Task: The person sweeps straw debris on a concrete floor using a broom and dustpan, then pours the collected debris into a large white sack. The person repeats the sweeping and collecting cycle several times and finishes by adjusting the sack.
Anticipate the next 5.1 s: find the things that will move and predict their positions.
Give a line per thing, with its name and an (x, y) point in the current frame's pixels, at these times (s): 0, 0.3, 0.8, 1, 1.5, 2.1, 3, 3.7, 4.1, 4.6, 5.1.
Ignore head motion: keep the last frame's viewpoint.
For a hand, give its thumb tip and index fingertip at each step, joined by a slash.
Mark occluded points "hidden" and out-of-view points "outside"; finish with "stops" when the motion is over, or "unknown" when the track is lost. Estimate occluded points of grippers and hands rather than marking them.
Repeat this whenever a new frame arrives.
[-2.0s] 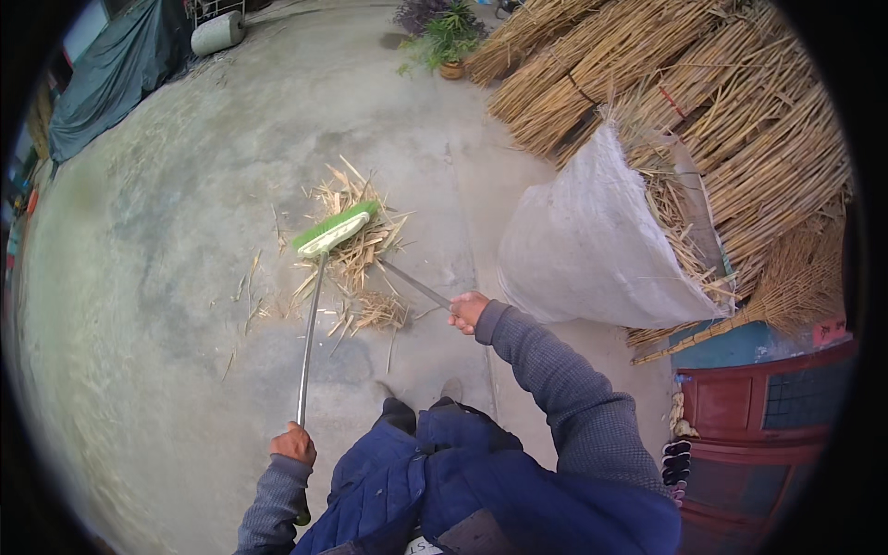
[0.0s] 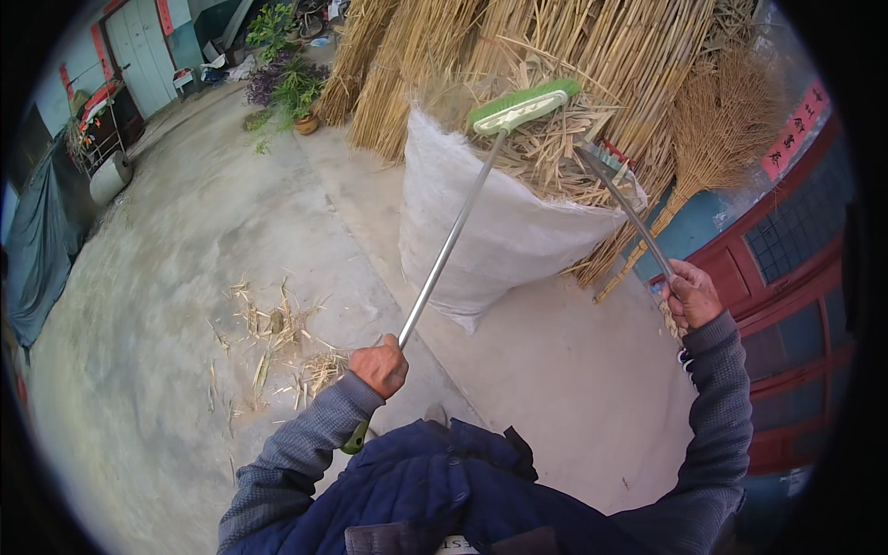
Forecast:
green broom with metal handle: (455, 233) (439, 252) (405, 224) (406, 215) (396, 203) (440, 231) (300, 216) (384, 194) (368, 206) (225, 313) (320, 406)
gray long-handled dustpan: (572, 150) (572, 157) (554, 124) (557, 122) (586, 123) (612, 104) (546, 69) (539, 90) (541, 107) (348, 154) (367, 316)
large clump of straw scraps: (544, 132) (539, 149) (527, 145) (532, 149) (542, 163) (542, 163) hidden hidden hidden hidden hidden
left hand: (397, 351)/(388, 352) (382, 362)/(370, 357) (329, 363)/(323, 369) (328, 364)/(324, 368) (337, 350)/(336, 356) (417, 310)/(411, 319) (294, 323)/(299, 331) (356, 294)/(360, 297) (349, 304)/(353, 308) (236, 392)/(239, 395) (310, 454)/(306, 459)
right hand: (676, 276)/(665, 265) (653, 291)/(648, 279) (659, 298)/(664, 274) (665, 307)/(671, 281) (686, 332)/(695, 294) (696, 341)/(711, 312) (646, 334)/(652, 313) (616, 371)/(623, 352) (615, 377)/(620, 356) (523, 387)/(527, 365) (485, 421)/(483, 414)

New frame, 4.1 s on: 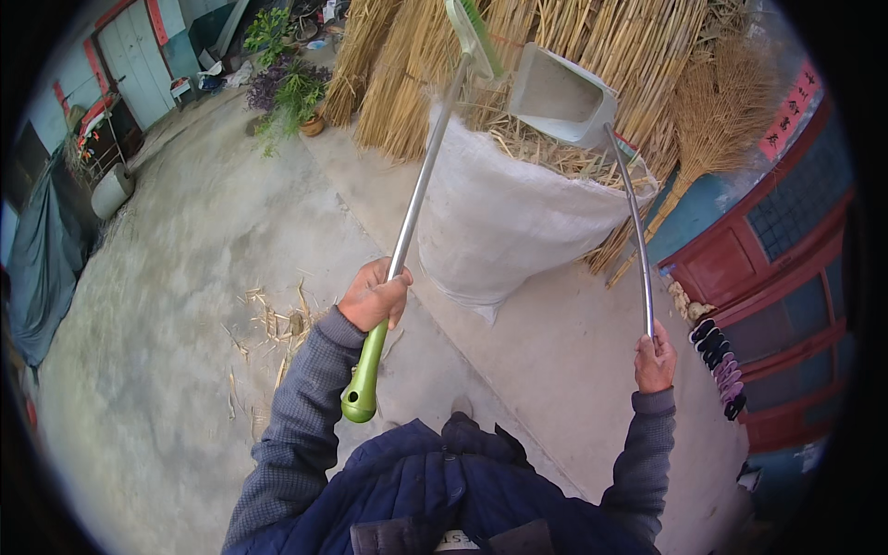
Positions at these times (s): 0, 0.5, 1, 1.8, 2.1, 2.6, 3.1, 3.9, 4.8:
green broom with metal handle: (420, 187) (262, 306) (356, 398) (294, 339) (318, 320) (278, 349) (323, 251) (331, 256) (333, 294)
gray long-handled dustpan: (562, 97) (384, 143) (398, 305) (430, 329) (427, 335) (417, 323) (407, 298) (406, 292) (420, 297)
small pile of straw scraps: (284, 327) (284, 327) (284, 327) (267, 305) (271, 313) (251, 307) (279, 250) stops
left hand: (406, 282)/(409, 286) (278, 386)/(280, 389) (349, 447)/(344, 452) (283, 381)/(278, 384) (308, 344)/(304, 346) (279, 386)/(279, 387) (317, 277)/(318, 277) (325, 297)/(327, 299) (331, 327)/(326, 331)
right hand: (645, 339)/(647, 320) (566, 352)/(566, 334) (522, 398)/(518, 391) (513, 415)/(513, 413) (507, 422)/(507, 420) (490, 399)/(489, 400) (485, 361)/(485, 364) (486, 343)/(484, 346) (498, 345)/(498, 349)

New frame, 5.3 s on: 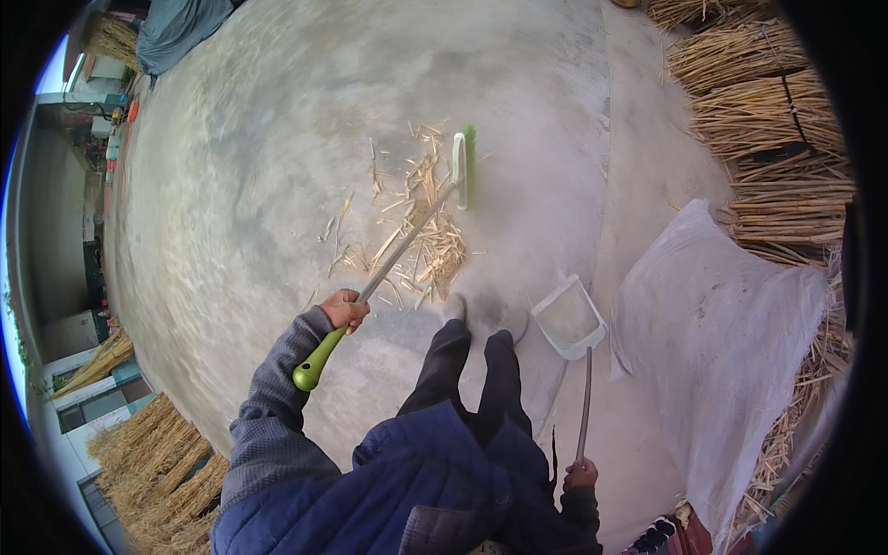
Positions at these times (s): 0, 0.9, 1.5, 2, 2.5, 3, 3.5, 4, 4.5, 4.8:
green broom with metal handle: (408, 240) (354, 289) (322, 196) (323, 262) (355, 208) (375, 181) (372, 245) (432, 266) (398, 342) (357, 342)
gray long-handled dustpan: (569, 319) (549, 294) (543, 298) (515, 292) (519, 290) (527, 320) (539, 359) (525, 384) (520, 394) (507, 381)
small pile of straw scraps: (427, 233) (406, 253) (414, 255) (414, 255) (414, 255) (414, 255) (421, 256) (423, 287) (414, 311) (380, 321)
left hand: (367, 311)/(362, 315) (318, 346)/(316, 340) (321, 236)/(321, 232) (294, 330)/(291, 328) (334, 263)/(335, 259) (338, 231)/(339, 227) (312, 280)/(314, 274) (380, 304)/(379, 299) (339, 361)/(340, 352) (306, 398)/(301, 394)
right hand: (577, 462)/(575, 458) (569, 450)/(571, 444) (546, 468)/(547, 465) (528, 455)/(529, 451) (517, 463)/(512, 463) (505, 468)/(497, 466) (497, 486)/(491, 484) (497, 494)/(491, 493) (505, 482)/(500, 486) (513, 469)/(510, 471)

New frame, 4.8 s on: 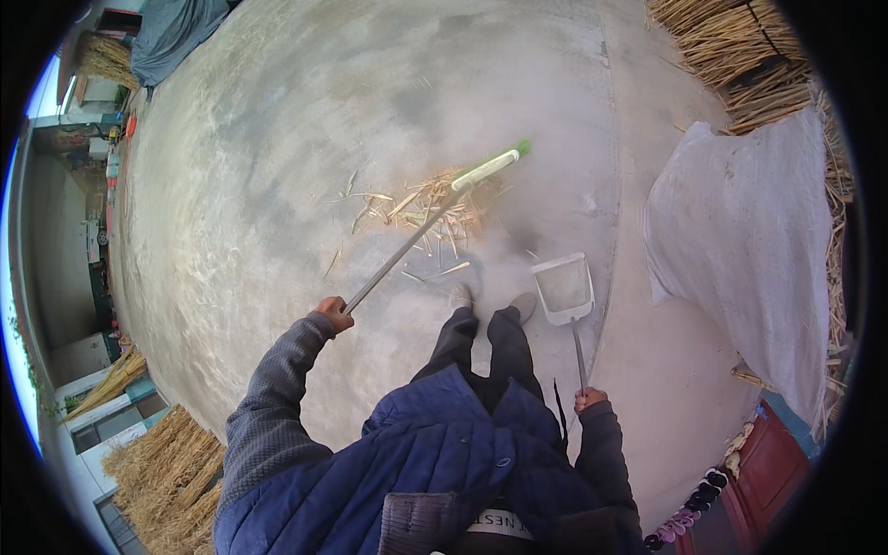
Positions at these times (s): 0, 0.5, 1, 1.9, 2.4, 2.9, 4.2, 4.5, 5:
green broom with metal handle: (407, 246) (364, 229) (400, 266) (348, 292) (453, 316) (400, 340) (475, 333) (442, 331) (355, 339)
gray long-handled dustpan: (563, 289) (525, 260) (517, 250) (499, 239) (498, 241) (514, 242) (507, 249) (507, 246) (512, 236)
small pile of straw scraps: (436, 205) (432, 196) (418, 218) (425, 232) (476, 242) (503, 237) (494, 243) (502, 234) (504, 222)
left hand: (348, 319)/(341, 317) (351, 277)/(352, 273) (365, 315)/(365, 310) (358, 336)/(354, 338) (450, 368)/(449, 367) (412, 406)/(409, 410) (474, 388)/(469, 382) (425, 413)/(418, 408) (339, 435)/(342, 430)
right hand: (584, 391)/(582, 393) (592, 338)/(588, 342) (579, 314)/(579, 315) (587, 282)/(590, 289) (570, 283)/(580, 282) (578, 273)/(583, 272) (588, 300)/(590, 306) (582, 329)/(583, 335) (570, 357)/(568, 365)

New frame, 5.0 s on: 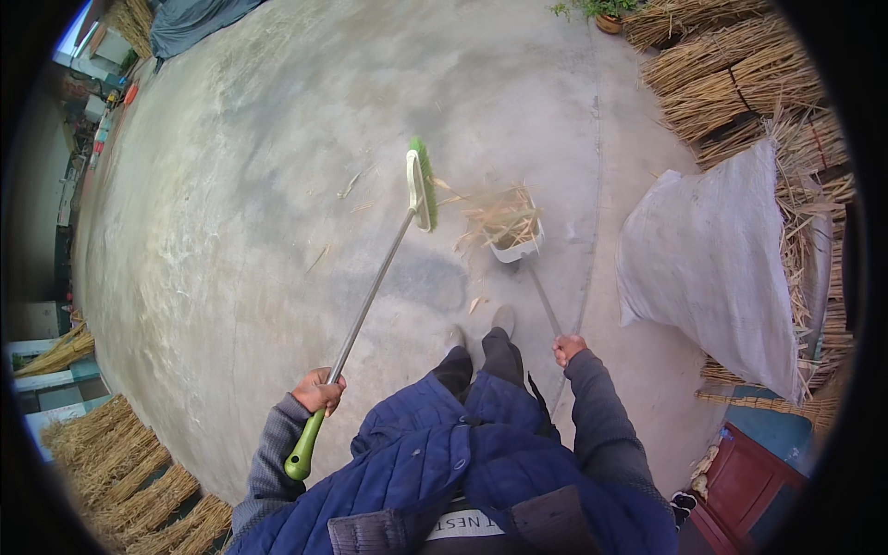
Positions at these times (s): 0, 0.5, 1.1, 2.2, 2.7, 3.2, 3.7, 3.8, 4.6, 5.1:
green broom with metal handle: (375, 289) (386, 325) (391, 326) (425, 312) (420, 319) (418, 321) (419, 322) (418, 323) (391, 329) (377, 331)
gray long-handled dustpan: (513, 229) (563, 194) (765, 123) (831, 311) (841, 301) hidden (828, 290) (832, 290) (706, 88) (523, 242)
small pile of straw scraps: (505, 219) (556, 182) (757, 101) (832, 291) (824, 285) (824, 274) hidden hidden hidden hidden
left hand: (340, 393)/(343, 389) (368, 362)/(364, 365) (371, 360)/(365, 362) (393, 344)/(386, 345) (394, 349)/(388, 351) (392, 353)/(387, 351) (392, 354)/(386, 356) (392, 354)/(386, 357) (370, 379)/(364, 384) (380, 382)/(377, 388)
right hand: (560, 340)/(557, 347) (602, 373)/(597, 381) (755, 464)/(743, 446) (774, 472)/(768, 477) (770, 473)/(781, 468) unknown

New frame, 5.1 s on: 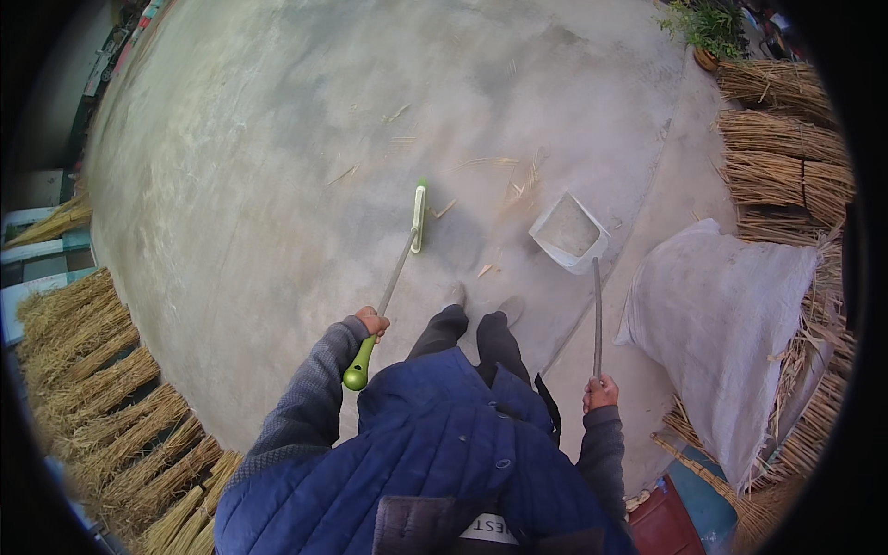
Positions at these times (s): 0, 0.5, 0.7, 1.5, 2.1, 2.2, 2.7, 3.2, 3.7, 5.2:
green broom with metal handle: (397, 272) (448, 289) (445, 300) (470, 320) (386, 284) (389, 291) (432, 267) (296, 200) (352, 187) (428, 60)
gray long-handled dustpan: (569, 233) (520, 208) (530, 205) (580, 241) (597, 242) (596, 237) (579, 239) (578, 228) (539, 231) (566, 246)
left hand: (385, 325)/(380, 330) (424, 350)/(414, 358) (411, 373)/(407, 377) (483, 342)/(480, 347) (389, 338)/(387, 338) (390, 339)/(390, 340) (422, 312)/(414, 320) (306, 234)/(303, 237) (347, 224)/(342, 230) (400, 87)/(394, 87)
right hand: (593, 378)/(592, 382) (570, 326)/(569, 326) (570, 309)/(573, 307) (608, 363)/(607, 365) (606, 370)/(606, 369) (605, 369)/(605, 368) (602, 362)/(604, 362) (573, 358)/(574, 358) (525, 359)/(527, 360) (490, 361)/(493, 362)

